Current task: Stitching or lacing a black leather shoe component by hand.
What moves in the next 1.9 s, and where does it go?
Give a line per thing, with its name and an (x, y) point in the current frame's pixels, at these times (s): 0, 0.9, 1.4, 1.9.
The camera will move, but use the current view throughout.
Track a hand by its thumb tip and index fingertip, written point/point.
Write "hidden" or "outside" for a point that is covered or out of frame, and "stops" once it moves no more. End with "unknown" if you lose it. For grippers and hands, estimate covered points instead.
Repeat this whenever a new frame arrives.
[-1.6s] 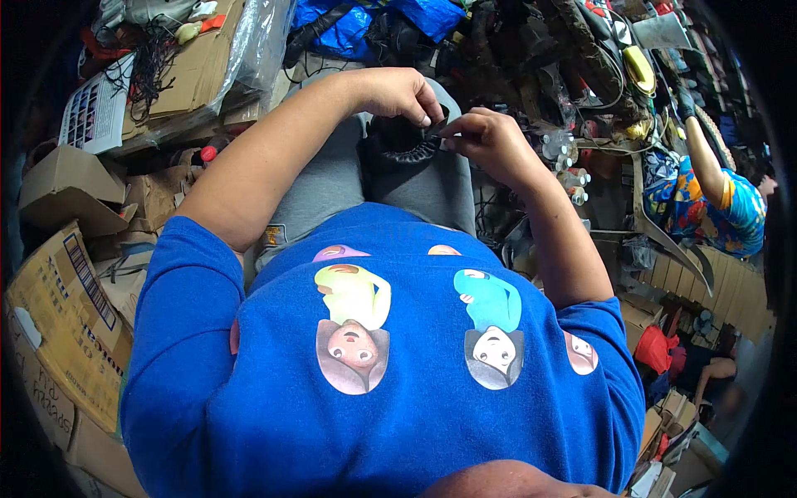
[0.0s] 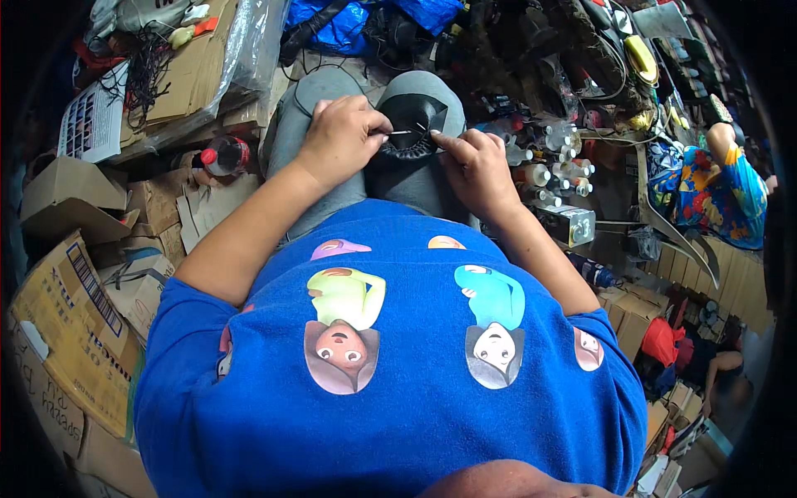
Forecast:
metal stitching needle: (400, 132) (417, 132) stops
metal stitching needle: (422, 127) (436, 135) stops
left hand: (376, 130)/(385, 121) (396, 137)/(409, 129) (393, 138)/(408, 124) (391, 137)/(400, 128)
right hand: (449, 159)/(436, 136) (458, 140)/(440, 130) (455, 145)/(440, 128) (453, 145)/(439, 127)

